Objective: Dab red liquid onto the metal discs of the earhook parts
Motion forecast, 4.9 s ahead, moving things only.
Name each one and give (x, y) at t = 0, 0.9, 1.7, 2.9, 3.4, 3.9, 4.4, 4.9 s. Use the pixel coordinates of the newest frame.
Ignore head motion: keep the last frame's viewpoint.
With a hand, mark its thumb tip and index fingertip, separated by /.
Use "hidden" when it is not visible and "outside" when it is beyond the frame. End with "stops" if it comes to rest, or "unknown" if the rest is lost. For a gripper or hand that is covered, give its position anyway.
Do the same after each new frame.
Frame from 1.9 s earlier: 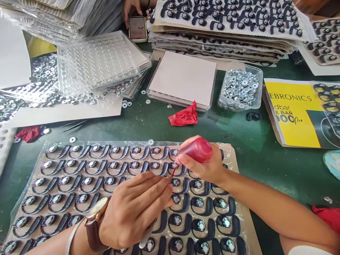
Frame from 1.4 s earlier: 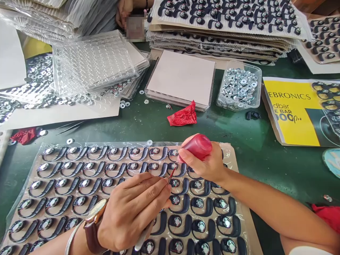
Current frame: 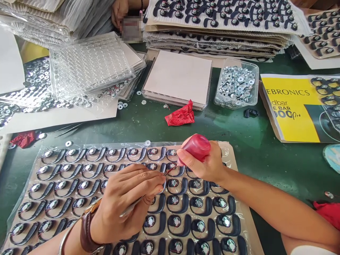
red liquid squeeze bottle: (195, 148) (198, 142) (190, 140) (197, 134) (198, 135) (193, 140) (203, 132) (280, 245)
thin red-tipped metal tool: (148, 193) (141, 184) (159, 189) (155, 178) (154, 178) (150, 168) (143, 197) outside
left hand: (153, 186)/(167, 184) (153, 179)/(163, 180) (165, 186)/(172, 177) (156, 177)/(170, 171) (156, 175)/(169, 170) (157, 165)/(167, 164) (151, 190)/(166, 189) outside
right hand: (177, 153)/(183, 159) (181, 160)/(186, 157) (173, 147)/(177, 143) (180, 136)/(184, 144) (181, 136)/(186, 145) (176, 145)/(182, 148) (195, 135)/(192, 145) (262, 242)/(249, 228)

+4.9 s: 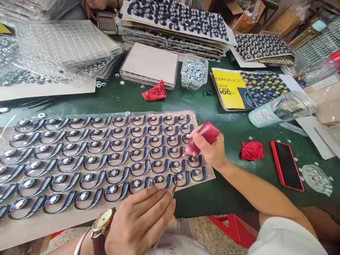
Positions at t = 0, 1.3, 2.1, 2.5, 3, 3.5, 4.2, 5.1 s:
red liquid squeeze bottle: (203, 137) (202, 160) (203, 158) (202, 157) (201, 161) (208, 149) (194, 149) (196, 144)
thin red-tipped metal tool: (168, 210) (178, 203) (177, 201) (177, 202) (165, 202) (159, 193) (174, 187) (174, 185)
left hand: (171, 214)/(176, 202) (179, 219)/(183, 205) (179, 213)/(182, 202) (180, 212)/(182, 202) (170, 196)/(179, 195) (169, 186)/(177, 187) (176, 197)/(178, 188) (177, 193)/(178, 186)
right hand: (193, 136)/(192, 140) (188, 167)/(191, 165) (190, 161)/(193, 161) (189, 162)/(193, 167) (187, 167)/(191, 168) (195, 165)/(198, 161) (180, 158)/(184, 155) (183, 149)/(186, 148)

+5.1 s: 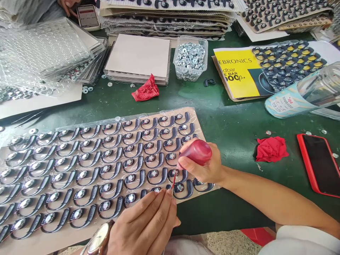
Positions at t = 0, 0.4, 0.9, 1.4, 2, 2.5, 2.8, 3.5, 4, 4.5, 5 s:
red liquid squeeze bottle: (195, 154) (193, 154) (197, 153) (195, 160) (190, 135) (188, 136) (189, 134) (192, 134) (188, 140) (186, 120) (181, 122)
thin red-tipped metal tool: (169, 205) (169, 204) (165, 210) (148, 204) (157, 191) (165, 186) (164, 187) (157, 182) (143, 164) (151, 169) (163, 164)
left hand: (173, 218)/(175, 206) (173, 216)/(176, 203) (170, 214)/(174, 205) (154, 196)/(167, 194) (163, 189)/(170, 178) (169, 193)/(173, 181) (166, 195)/(171, 183) (162, 177)/(170, 174) (151, 159)/(161, 159) (151, 174)/(163, 161) (164, 173)/(168, 163)
right hand: (178, 161)/(183, 159) (176, 162)/(182, 163) (179, 160)/(185, 159) (178, 173)/(188, 172) (175, 141)/(181, 145) (171, 144)/(177, 143) (173, 140)/(177, 140) (175, 138)/(180, 142) (171, 150)/(179, 147) (170, 125)/(177, 126) (165, 130)/(172, 130)

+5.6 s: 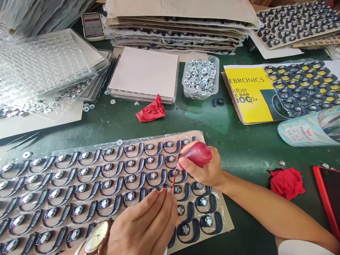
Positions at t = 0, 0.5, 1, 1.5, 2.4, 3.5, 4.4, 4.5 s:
red liquid squeeze bottle: (195, 155) (198, 154) (196, 159) (191, 155) (188, 142) (194, 140) (189, 125) (191, 121)
thin red-tipped metal tool: (171, 208) (165, 211) (152, 205) (145, 195) (161, 199) (154, 193) (139, 177) (146, 179)
left hand: (173, 222)/(177, 208) (166, 222)/(175, 205) (155, 198)/(171, 195) (152, 188)/(164, 188) (164, 201)/(171, 186) (158, 188)/(169, 182) (150, 171)/(160, 170) (150, 175)/(163, 169)
right hand: (178, 162)/(182, 159) (182, 158)/(186, 166) (179, 165)/(183, 167) (173, 165)/(184, 171) (172, 148)/(177, 149) (178, 141)/(182, 153) (174, 130)/(179, 137) (176, 122)/(180, 133)

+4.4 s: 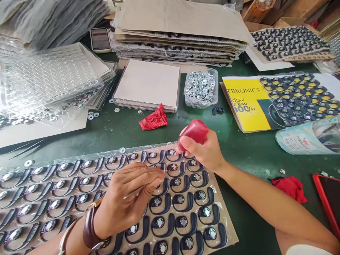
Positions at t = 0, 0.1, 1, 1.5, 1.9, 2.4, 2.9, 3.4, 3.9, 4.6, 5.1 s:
red liquid squeeze bottle: (193, 135) (194, 132) (187, 134) (188, 133) (191, 132) (190, 134) (214, 144) (272, 248) (258, 243) (258, 230) (259, 228)
thin red-tipped metal tool: (145, 187) (151, 189) (167, 186) (166, 186) (160, 181) (154, 172) (156, 223) outside outside outside outside
left hand: (155, 180)/(165, 179) (155, 185)/(168, 179) (170, 192)/(175, 177) (168, 190)/(174, 177) (167, 177)/(174, 171) (159, 169)/(169, 167) (166, 218)/(178, 216) outside outside outside outside
right hand: (179, 140)/(183, 147) (180, 133)/(184, 143) (174, 136)/(177, 144) (174, 134)/(178, 144) (179, 131)/(184, 145) (177, 134)/(181, 147) (202, 144)/(201, 154) (255, 249)/(248, 234) (238, 249)/(238, 242) (240, 233)/(239, 237) (242, 231)/(241, 237)

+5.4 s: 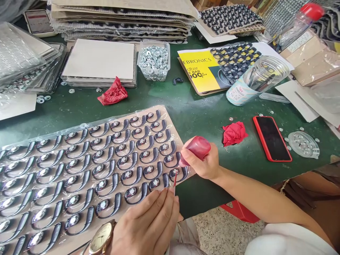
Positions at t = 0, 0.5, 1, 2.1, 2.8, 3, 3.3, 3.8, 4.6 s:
red liquid squeeze bottle: (195, 149) (196, 150) (194, 156) (184, 139) (184, 135) (186, 134) (188, 134) (184, 138) (174, 141)
thin red-tipped metal tool: (172, 207) (164, 210) (149, 190) (167, 190) (165, 186) (163, 187) (160, 188) (147, 179) (100, 246)
left hand: (175, 215)/(179, 203) (168, 207)/(177, 199) (157, 183)/(165, 183) (172, 198)/(172, 186) (170, 193)/(172, 184) (168, 191)/(172, 183) (166, 189)/(171, 181) (148, 174)/(163, 173) (95, 249)/(117, 234)
right hand: (182, 153)/(186, 161) (183, 154)/(187, 164) (180, 162)/(185, 165) (170, 145)/(176, 149) (170, 139)/(175, 147) (174, 135)/(178, 148) (175, 136)/(179, 148) (170, 144)/(173, 149) (177, 125)/(168, 147)

